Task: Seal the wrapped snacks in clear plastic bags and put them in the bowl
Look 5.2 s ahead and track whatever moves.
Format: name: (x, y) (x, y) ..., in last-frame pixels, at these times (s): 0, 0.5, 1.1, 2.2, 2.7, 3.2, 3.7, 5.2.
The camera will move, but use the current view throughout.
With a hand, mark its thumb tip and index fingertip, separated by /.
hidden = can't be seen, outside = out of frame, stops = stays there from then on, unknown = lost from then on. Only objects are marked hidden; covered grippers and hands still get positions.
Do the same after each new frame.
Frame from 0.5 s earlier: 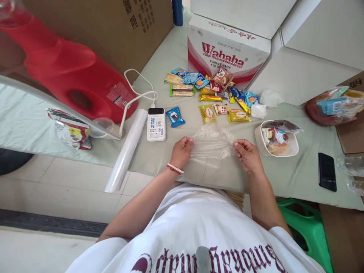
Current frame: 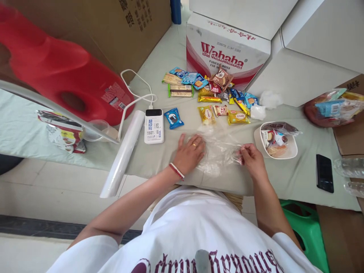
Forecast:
clear plastic bag: (217, 152) (214, 156) (214, 156) (218, 151) (218, 146) (218, 147) (214, 150) (278, 144)
yellow snack packet: (207, 114) (207, 114) (216, 141) (214, 149) (214, 149) (214, 149) (211, 149) (276, 145)
left hand: (202, 153)/(206, 147) (199, 171)/(196, 144) (197, 171)/(194, 142) (197, 154)/(196, 146) (195, 136)/(190, 134) (195, 137)/(192, 139) (203, 142)/(203, 145) (204, 153)/(204, 151)
right hand: (240, 147)/(242, 150) (223, 119)/(223, 120) (222, 141)/(212, 131) (235, 147)/(236, 151) (233, 138)/(233, 138) (217, 131)/(214, 131) (217, 160)/(204, 157) (291, 137)/(285, 138)

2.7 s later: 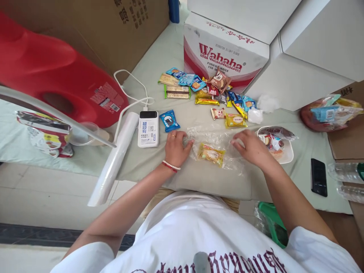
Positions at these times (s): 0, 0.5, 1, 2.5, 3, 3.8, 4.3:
clear plastic bag: (215, 152) (214, 153) (211, 156) (274, 150) (277, 149) stops
clear plastic bag: hidden hidden hidden hidden hidden (223, 143) (196, 145)
clear plastic bag: hidden hidden hidden hidden hidden (231, 140) (233, 152)
yellow snack packet: (211, 154) (211, 154) (208, 153) (273, 151) (277, 150) stops
left hand: (191, 140)/(187, 138) (192, 140)/(189, 143) (200, 147)/(200, 150) (200, 159)/(201, 156) (167, 166)/(168, 164) (205, 162)/(205, 156) (194, 148)/(195, 151)
right hand: (230, 143)/(231, 142) (214, 135)/(211, 135) (213, 165)/(201, 162) (287, 142)/(282, 143) (288, 117)/(284, 116) (232, 144)/(232, 149) (238, 152)/(238, 156)

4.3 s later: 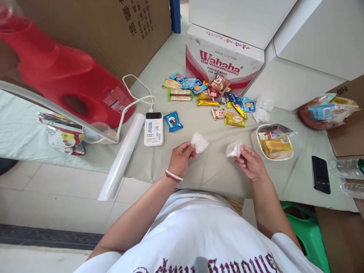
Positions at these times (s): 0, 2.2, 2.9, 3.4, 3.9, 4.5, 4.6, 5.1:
clear plastic bag: (199, 143) (233, 147) (211, 142) (215, 148) (204, 153) (210, 157) (212, 156) (211, 151)
clear plastic bag: (234, 149) (232, 134) stops
left hand: (197, 145)/(197, 148) (215, 143)/(212, 148) (202, 144)/(202, 152) (191, 137)/(195, 140) (183, 131)/(186, 140) (189, 155)/(190, 152) (194, 160)/(200, 161) (187, 150)/(186, 154)
right hand: (239, 148)/(239, 152) (261, 140)/(259, 136) (223, 148)/(219, 152) (240, 146)/(234, 148) (229, 147)/(229, 151) (232, 146)/(230, 150) (233, 147)/(230, 151) (238, 154)/(236, 157)

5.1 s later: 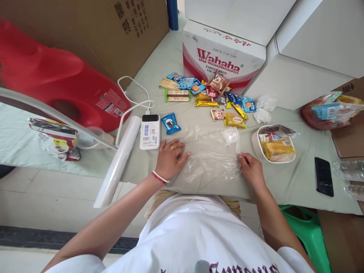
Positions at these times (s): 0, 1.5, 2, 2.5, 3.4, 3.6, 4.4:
clear plastic bag: (209, 155) (206, 164) (206, 164) (206, 164) (208, 153) (207, 153) (213, 157)
brown snack packet: (219, 83) (235, 90) (208, 155) (208, 158) (210, 156) (207, 154) (209, 158)
left hand: (186, 153)/(184, 157) (188, 168)/(188, 151) (186, 171)/(186, 154) (173, 189)/(188, 173) (197, 162)/(203, 156) (202, 159)/(208, 154) (203, 154)/(207, 159)
right hand: (238, 157)/(236, 159) (225, 101)/(231, 97) (210, 164)/(206, 153) (221, 198)/(217, 178) (206, 135)/(206, 130) (208, 146)/(206, 145) (213, 167)/(204, 167)

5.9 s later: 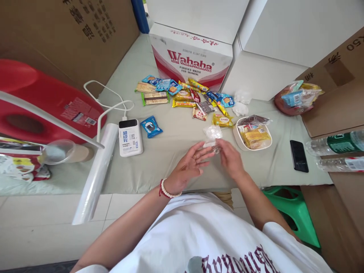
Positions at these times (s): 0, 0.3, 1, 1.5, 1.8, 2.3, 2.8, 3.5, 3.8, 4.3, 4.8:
clear plastic bag: (211, 146) (289, 124) (272, 128) (257, 132) stops
clear plastic bag: (213, 133) (213, 133) (213, 133) (213, 133) (211, 133) (189, 151) (199, 155) (194, 157) (207, 170) (189, 167) (195, 153)
brown snack packet: (213, 148) (289, 124) (272, 128) (257, 132) stops
left hand: (205, 170)/(207, 143) (190, 165)/(191, 152) (181, 165)/(181, 163) (171, 167)/(173, 167) (171, 167)/(174, 166) (191, 147)/(190, 149) (179, 150)/(181, 149) (187, 150)/(188, 152) (177, 147)/(177, 153) (190, 154)/(191, 154) (176, 134)/(189, 143)
right hand: (223, 148)/(216, 137) (298, 121)/(295, 112) unknown

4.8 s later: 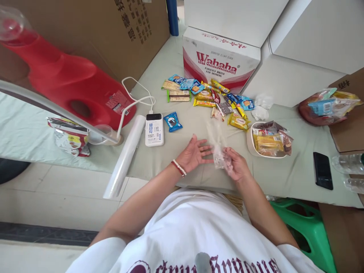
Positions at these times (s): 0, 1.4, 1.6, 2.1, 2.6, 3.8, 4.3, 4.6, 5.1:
clear plastic bag: (219, 150) (208, 154) (208, 154) (208, 154) (208, 154) (208, 154) (208, 154) (209, 157) (209, 149)
yellow snack packet: (238, 121) (234, 108) (207, 142) (208, 148) (205, 155) stops
small white and red snack packet: (218, 114) (218, 114) (218, 114) (218, 114) (216, 113) (238, 118) (208, 159) (209, 166) (209, 166)
left hand: (197, 131)/(207, 141) (199, 160)/(196, 143) (196, 159)/(193, 142) (184, 161)/(188, 145) (172, 185)/(187, 175) (234, 195)/(241, 181) (181, 198)/(190, 179) (179, 182)/(185, 182) (185, 146)/(184, 148)
right hand: (225, 147)/(226, 152) (229, 119)/(233, 107) (209, 146)/(207, 135) (208, 154)/(204, 142) (220, 118)/(220, 113) (234, 123)/(235, 112) (209, 173)/(206, 150) (227, 187)/(221, 183) (224, 151)/(224, 155)

